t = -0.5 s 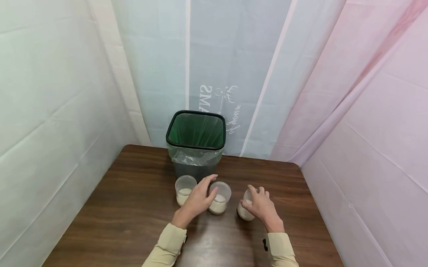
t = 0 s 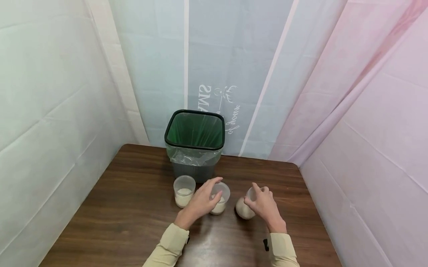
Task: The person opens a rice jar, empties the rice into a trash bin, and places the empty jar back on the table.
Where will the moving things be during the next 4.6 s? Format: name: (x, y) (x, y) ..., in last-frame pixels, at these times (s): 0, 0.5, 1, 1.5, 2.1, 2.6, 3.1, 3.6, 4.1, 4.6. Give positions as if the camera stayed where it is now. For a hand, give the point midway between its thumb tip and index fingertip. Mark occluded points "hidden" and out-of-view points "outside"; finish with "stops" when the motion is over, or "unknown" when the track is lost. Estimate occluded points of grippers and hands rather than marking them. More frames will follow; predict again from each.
clear plastic rice jar: (247, 205) (251, 197) (244, 193) (242, 193) (241, 195) (241, 203) (238, 193) (234, 198) (236, 195) (236, 192)
clear plastic jar lid: (253, 196) (261, 188) (256, 184) (254, 184) (252, 185) (250, 195) (248, 185) (243, 190) (246, 187) (247, 185)
left hand: (226, 187) (236, 192) (246, 195) (249, 195) (248, 197) (249, 208) (244, 196) (241, 200) (243, 198) (242, 194)
right hand: (253, 192) (261, 182) (256, 178) (254, 177) (246, 181) (238, 197) (244, 178) (237, 185) (241, 183) (244, 180)

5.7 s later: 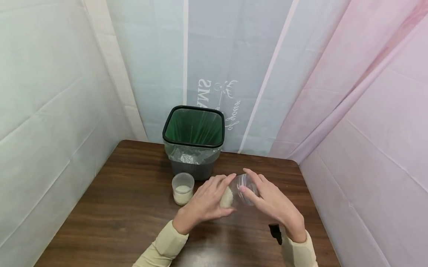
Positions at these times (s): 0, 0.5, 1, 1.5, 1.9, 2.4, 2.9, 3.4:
clear plastic rice jar: (233, 193) (235, 195) (232, 192) (225, 180) (219, 170) (211, 150) (208, 141) (203, 130)
clear plastic jar lid: (247, 188) (249, 191) (253, 187) (256, 187) (252, 191) (249, 203) (246, 209) (247, 208)
left hand: (239, 194) (240, 197) (237, 194) (229, 182) (222, 171) (213, 151) (211, 141) (205, 129)
right hand: (245, 180) (245, 190) (254, 184) (259, 180) (255, 185) (251, 194) (246, 202) (247, 204)

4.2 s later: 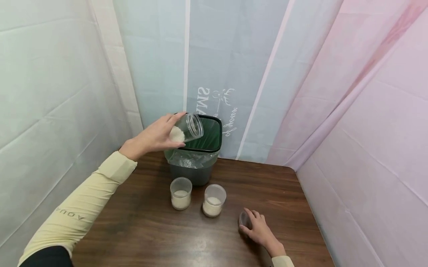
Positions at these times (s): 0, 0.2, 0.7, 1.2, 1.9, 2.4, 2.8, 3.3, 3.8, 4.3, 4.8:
clear plastic rice jar: (184, 131) (180, 131) (177, 128) (177, 124) (178, 126) stops
left hand: (187, 129) (182, 130) (178, 127) (178, 124) (181, 127) stops

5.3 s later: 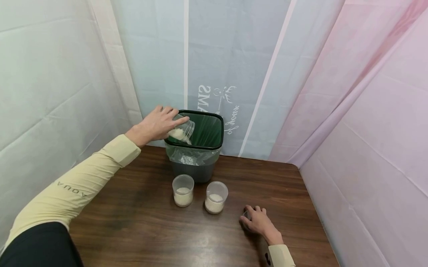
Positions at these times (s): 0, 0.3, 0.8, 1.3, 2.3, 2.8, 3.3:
left hand: (180, 125) (181, 125) (181, 132) (186, 130) stops

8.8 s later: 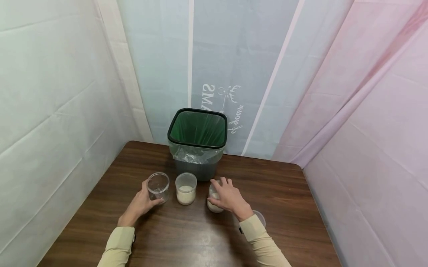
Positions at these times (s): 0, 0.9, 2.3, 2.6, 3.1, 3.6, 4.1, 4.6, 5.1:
clear plastic rice jar: (216, 198) (215, 197) (213, 181) (213, 180) (214, 178) (213, 178) (210, 180) (210, 176) (210, 180)
left hand: (157, 191) (135, 185) (200, 181) (210, 181) (218, 180) (218, 180) (215, 181) (215, 177) (212, 181)
right hand: (212, 191) (214, 187) (219, 172) (220, 170) (220, 168) (219, 169) (213, 175) (220, 167) (214, 172)

